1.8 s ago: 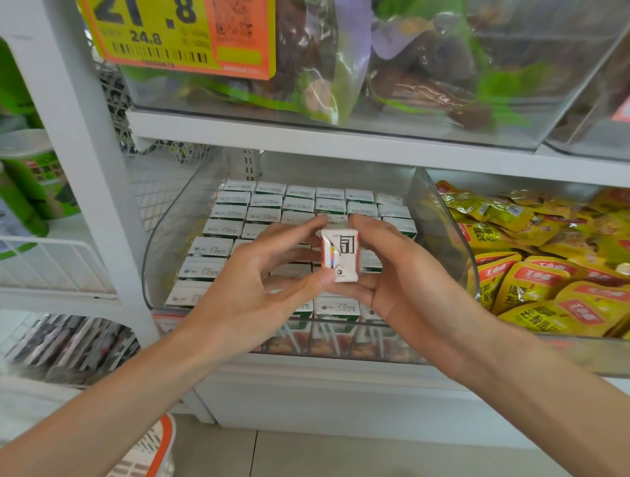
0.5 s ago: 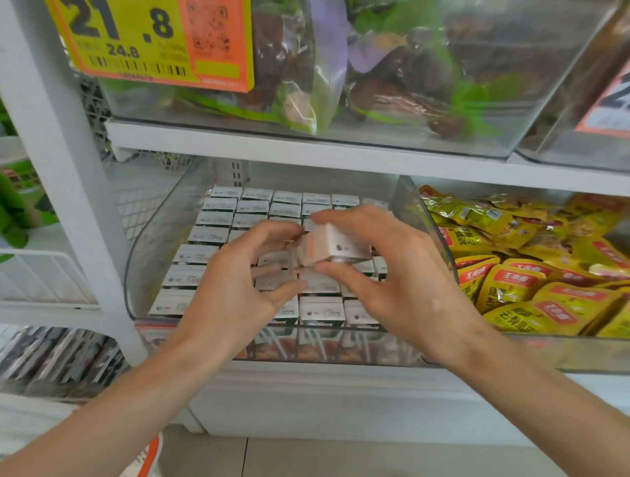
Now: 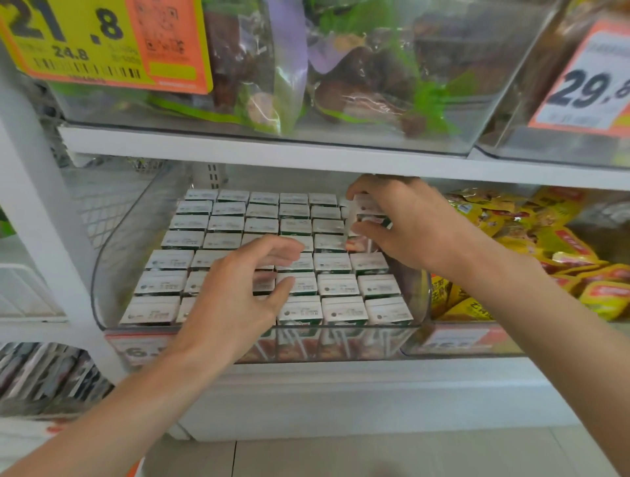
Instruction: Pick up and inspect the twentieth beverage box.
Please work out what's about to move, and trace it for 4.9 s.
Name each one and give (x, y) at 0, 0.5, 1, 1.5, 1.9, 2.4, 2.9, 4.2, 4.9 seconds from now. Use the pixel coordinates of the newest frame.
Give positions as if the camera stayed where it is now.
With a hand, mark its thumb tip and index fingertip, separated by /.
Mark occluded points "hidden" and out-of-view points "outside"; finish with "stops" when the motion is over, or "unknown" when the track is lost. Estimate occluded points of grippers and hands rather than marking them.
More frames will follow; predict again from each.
small apple juice carton: (364, 222) (368, 223) (364, 232) (363, 244) hidden hidden hidden (363, 241) (363, 241)
small apple juice carton: (330, 242) (330, 242) (330, 242) (330, 242) (329, 243) (330, 230) (293, 255) (281, 260) (282, 262)
left hand: (291, 281)/(302, 249) (284, 280)/(304, 258) (284, 281)/(304, 260) (280, 280)/(299, 259) (281, 281)/(301, 262) (280, 280)/(296, 253) (292, 278)/(294, 240) (251, 256)/(277, 234) (257, 253)/(273, 222)
right hand: (358, 223)/(352, 191) (354, 231)/(347, 194) (352, 242)/(350, 211) (360, 236)/(349, 224) (328, 247)/(324, 231) (330, 231)/(325, 208) (308, 269)/(320, 222) (303, 265)/(303, 260) (308, 265)/(308, 259)

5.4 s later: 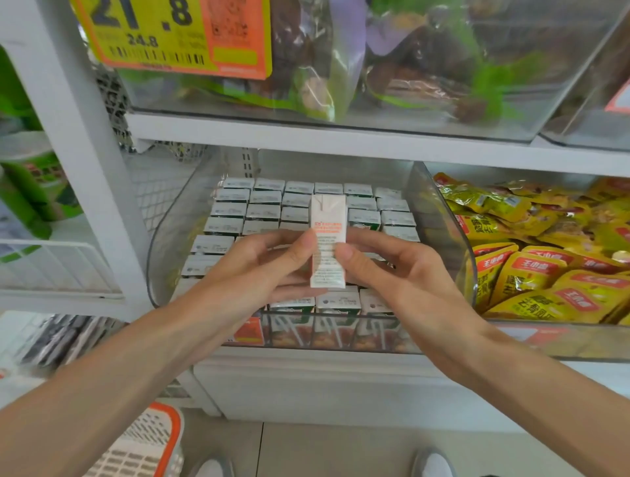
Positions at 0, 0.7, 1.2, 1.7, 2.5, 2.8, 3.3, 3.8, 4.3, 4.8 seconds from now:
left hand: (316, 234)/(329, 240) (317, 240)/(327, 236) (296, 235)/(320, 228) (297, 235)/(318, 228) (310, 241)/(314, 231) (305, 241)/(314, 229) (320, 254)/(319, 233) (322, 258)/(324, 216) (326, 274)/(322, 229) (309, 228)/(330, 196)
right hand: (340, 253)/(332, 235) (345, 254)/(342, 249) (348, 245)/(344, 241) (356, 247)/(344, 243) (342, 258)/(344, 241) (346, 259)/(341, 250) (332, 272)/(332, 248) (337, 268)/(343, 233) (342, 271)/(347, 232) (356, 233)/(359, 201)

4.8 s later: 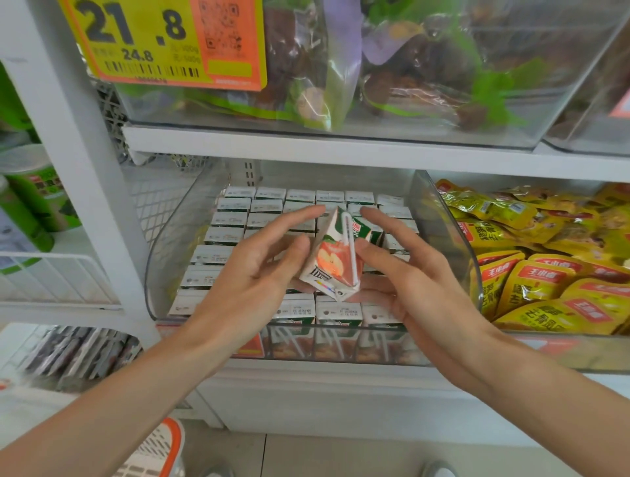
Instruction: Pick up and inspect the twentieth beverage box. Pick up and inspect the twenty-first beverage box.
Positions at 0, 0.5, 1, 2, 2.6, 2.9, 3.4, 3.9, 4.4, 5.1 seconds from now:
small apple juice carton: (340, 253) (354, 264) (347, 243) (376, 220) (371, 233) (369, 241) hidden hidden hidden hidden
small apple juice carton: hidden hidden hidden (331, 241) (331, 241) (331, 241) (330, 241) (329, 241) (329, 233) (316, 246)
left hand: (309, 238)/(329, 206) (331, 251)/(353, 221) (346, 267)/(340, 211) (307, 266)/(326, 250) (294, 266)/(321, 255) (291, 267)/(318, 256) (279, 268)/(307, 258) (281, 266)/(306, 256) (281, 266)/(307, 256) (308, 241)/(318, 219)
right hand: (356, 243)/(360, 210) (352, 258)/(326, 261) (364, 234)/(358, 217) (373, 223)/(370, 193) (364, 247)/(357, 215) (352, 241)/(350, 231) (329, 243)/(325, 228) (332, 243)/(325, 225) (339, 234)/(330, 217) (348, 240)/(350, 213)

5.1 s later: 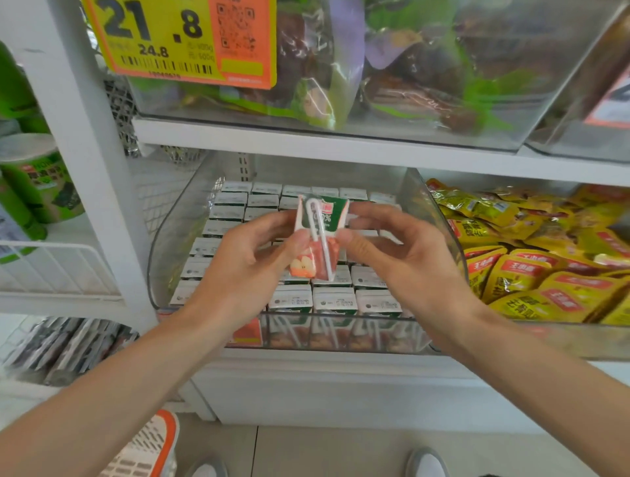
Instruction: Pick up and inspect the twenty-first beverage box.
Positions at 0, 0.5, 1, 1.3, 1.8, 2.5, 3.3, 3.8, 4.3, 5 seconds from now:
small apple juice carton: (319, 237) (321, 248) (316, 246) (319, 244) (316, 247) (321, 242) (317, 246) (320, 247) (321, 252) (322, 245)
left hand: (307, 234)/(317, 213) (299, 247)/(312, 226) (310, 244)/(324, 239) (297, 238)/(319, 233) (295, 239)/(311, 232) (306, 244)/(312, 229) (306, 241)/(319, 229) (302, 248)/(304, 228) (312, 257)/(309, 223) (317, 260)/(306, 208)
right hand: (346, 233)/(347, 208) (345, 250)/(343, 247) (326, 258)/(320, 240) (329, 253)/(326, 244) (331, 253)/(324, 244) (341, 247)/(336, 244) (326, 260)/(321, 251) (335, 254)/(327, 242) (333, 263)/(327, 236) (332, 258)/(332, 228)

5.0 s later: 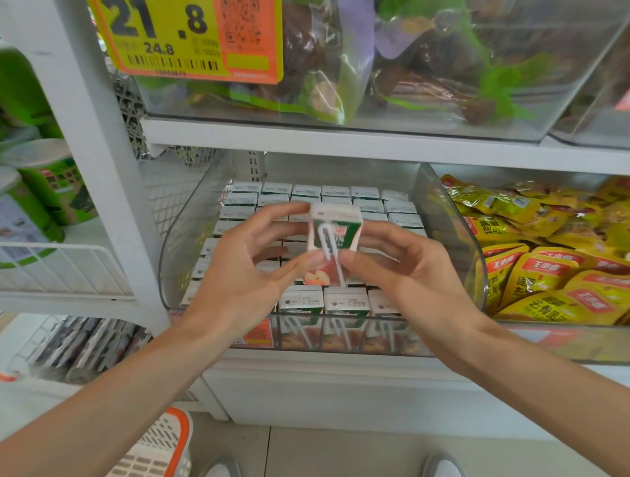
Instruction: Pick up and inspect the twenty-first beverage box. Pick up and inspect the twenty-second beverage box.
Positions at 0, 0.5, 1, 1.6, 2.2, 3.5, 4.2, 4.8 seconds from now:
small apple juice carton: (333, 244) (345, 244) (335, 242) (333, 251) (325, 244) (330, 244) (355, 210) (342, 222)
left hand: (328, 259)/(316, 206) (309, 234)/(334, 203) (322, 239)/(316, 192) (345, 288)/(332, 212) (338, 272)/(316, 220) (343, 291)/(327, 216) (304, 257)/(312, 214) (288, 261)/(309, 242)
right hand: (344, 258)/(343, 227) (360, 235)/(335, 244) (354, 241)/(348, 219) (329, 292)/(328, 227) (343, 251)/(342, 217) (336, 241)/(353, 215) (340, 200)/(362, 189) (319, 238)/(336, 204)

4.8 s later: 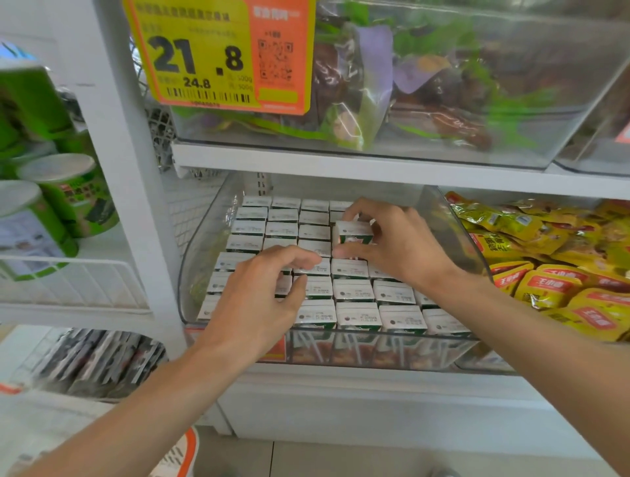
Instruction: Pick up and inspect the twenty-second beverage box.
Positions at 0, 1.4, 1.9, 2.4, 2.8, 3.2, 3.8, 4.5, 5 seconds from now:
small apple juice carton: (315, 247) (321, 237) (340, 258) (346, 266) (339, 263) (341, 267) (340, 258) stops
left hand: (301, 277)/(322, 258) (292, 267)/(289, 216) (338, 265)/(340, 237) (320, 264)/(342, 241) (332, 263)/(349, 255) (331, 258)/(350, 255) (326, 266)/(326, 245) (325, 265)/(322, 249) (334, 273)/(329, 231)
right hand: (331, 253)/(346, 220) (331, 246)/(327, 223) (363, 271)/(362, 235) (368, 278)/(368, 271) (355, 274)/(353, 272) (352, 278)/(353, 261) (360, 270)/(360, 262) (366, 268)/(355, 264) (366, 269)/(359, 260)

